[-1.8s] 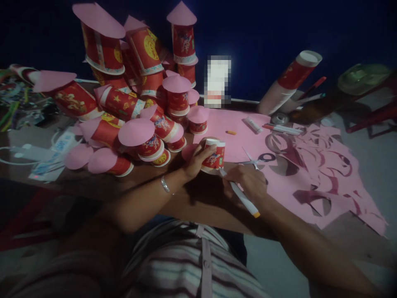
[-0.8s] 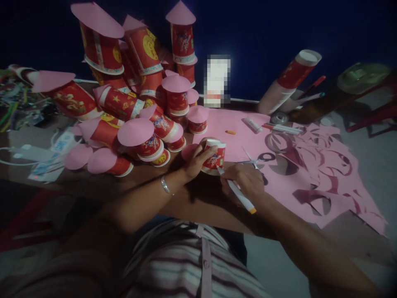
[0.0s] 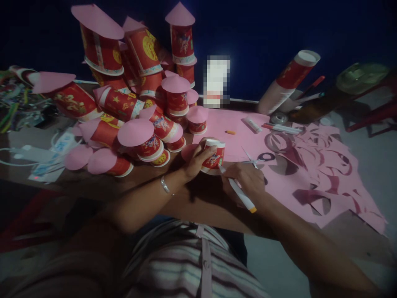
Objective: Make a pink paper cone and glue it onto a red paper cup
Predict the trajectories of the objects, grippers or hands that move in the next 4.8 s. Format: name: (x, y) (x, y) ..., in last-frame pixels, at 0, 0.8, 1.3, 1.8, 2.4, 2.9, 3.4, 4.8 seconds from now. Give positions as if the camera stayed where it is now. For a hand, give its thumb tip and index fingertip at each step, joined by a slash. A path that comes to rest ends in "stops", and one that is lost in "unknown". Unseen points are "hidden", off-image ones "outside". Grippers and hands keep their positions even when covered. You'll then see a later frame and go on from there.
white marker with orange end: (239, 191) (239, 196) (239, 196) (239, 193) (238, 192) (239, 192) (238, 191) (245, 162)
left hand: (217, 147)/(216, 144) (212, 145)/(216, 140) (217, 147)/(214, 143) (218, 148)/(215, 143) (218, 148)/(215, 144) (218, 147)/(215, 143) (218, 148)/(216, 144) (207, 138)/(218, 140)
right hand: (224, 174)/(224, 178) (223, 180)/(223, 183) (224, 179)/(223, 182) (223, 176)/(224, 180) (223, 175)/(222, 179) (225, 176)/(224, 180) (223, 174)/(223, 177) (236, 155)/(231, 148)

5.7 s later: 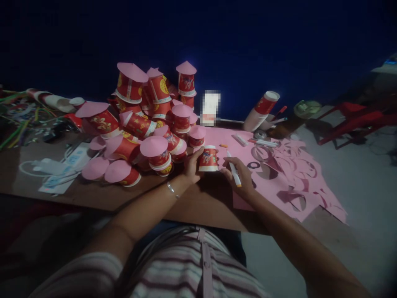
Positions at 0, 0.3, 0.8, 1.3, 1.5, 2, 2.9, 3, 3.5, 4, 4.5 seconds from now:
white marker with orange end: (234, 171) (226, 180) (234, 190) (235, 192) (237, 191) (238, 189) (238, 189) (238, 189) (234, 190) stops
left hand: (206, 147)/(215, 151) (211, 154)/(214, 152) (209, 151)/(215, 152) (209, 152)/(216, 151) (209, 152)/(217, 150) (208, 150)/(216, 150) (212, 154)/(216, 150) (213, 154)/(216, 149) (215, 156)/(215, 152) stops
right hand: (223, 168)/(224, 160) (217, 174)/(215, 169) (222, 181)/(220, 175) (222, 184)/(222, 184) (224, 183)/(224, 184) (225, 181)/(223, 181) (226, 182)/(225, 181) (225, 181)/(225, 181) (221, 183)/(221, 184) stops

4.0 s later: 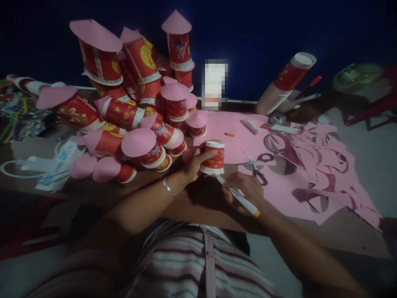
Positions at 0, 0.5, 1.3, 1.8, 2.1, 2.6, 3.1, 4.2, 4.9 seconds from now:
red paper cup: (213, 158) (213, 158) (212, 156) (211, 155) (210, 155) (212, 159) (215, 160) (219, 170) (206, 148)
white marker with orange end: (239, 196) (239, 197) (241, 196) (241, 184) (238, 181) (235, 184) (247, 181) (243, 133) (237, 156)
left hand: (217, 152)/(219, 146) (217, 152)/(219, 144) (210, 148)/(219, 141) (207, 146)/(218, 141) (206, 146)/(218, 140) (210, 150)/(222, 146) (218, 157)/(218, 147) (228, 175)/(225, 153) (205, 140)/(209, 139)
right hand: (224, 187)/(223, 188) (225, 186)/(223, 187) (228, 185)/(224, 184) (228, 177)/(226, 175) (226, 174)/(224, 173) (228, 177)/(221, 174) (232, 174)/(230, 173) (236, 135)/(233, 127) (222, 158)/(222, 148)

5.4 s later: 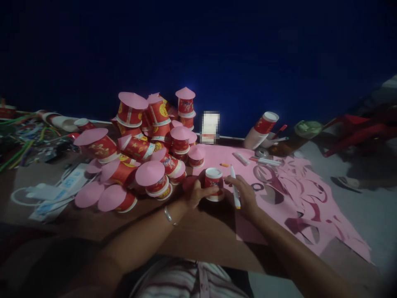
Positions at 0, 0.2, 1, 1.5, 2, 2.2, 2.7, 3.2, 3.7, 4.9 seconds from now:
red paper cup: (214, 183) (220, 190) (220, 200) stops
white marker with orange end: (236, 188) (242, 168) (231, 175) (249, 175) (238, 178) (231, 176) (236, 175) (241, 169) stops
orange marker cap: (224, 165) (224, 165) (216, 171) (216, 174) (218, 178) (216, 175) (224, 169) (231, 162) stops
glue tube: (240, 159) (240, 159) (240, 159) (240, 159) (240, 159) (240, 159) (240, 159) (244, 157) (220, 178) (232, 176)
left hand: (220, 188)/(220, 176) (226, 202)/(222, 179) (214, 174)/(213, 170) (215, 175)/(213, 174) (218, 178)/(215, 176) (215, 176)/(213, 175) (216, 176)/(214, 169) (217, 180)/(215, 177) (216, 179)/(215, 173) (210, 178)/(216, 173)
right hand: (226, 187)/(224, 178) (232, 169)/(230, 162) (220, 176)/(217, 171) (240, 169)/(235, 171) (228, 175)/(229, 179) (236, 172)/(235, 170) (240, 177)/(236, 176) (238, 158)/(243, 157) (223, 178)/(219, 177) (236, 174)/(236, 177)

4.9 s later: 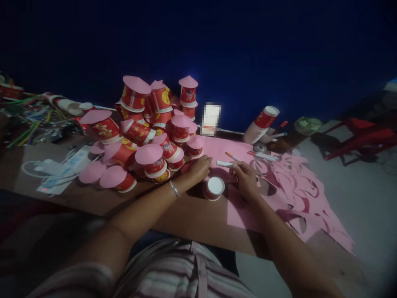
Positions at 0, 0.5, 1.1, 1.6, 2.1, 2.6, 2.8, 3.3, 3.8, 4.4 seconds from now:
glue tube: (227, 165) (227, 164) (225, 166) (225, 166) (237, 162) (237, 170) (235, 173) (231, 174) stops
left hand: (207, 168)/(212, 163) (224, 167)/(222, 163) (222, 168)/(223, 164) (223, 169)/(224, 165) (216, 185)/(216, 162) (219, 195)/(217, 175) (219, 196)/(217, 175) (220, 196)/(218, 177) (218, 197)/(218, 176) (220, 201)/(217, 178)
right hand: (231, 164)/(231, 167) (231, 166)/(229, 164) (232, 166)/(229, 170) (234, 165)/(227, 173) (240, 164)/(241, 164) (234, 174)/(235, 172) (231, 178)/(232, 177) (228, 181)/(228, 182) stops

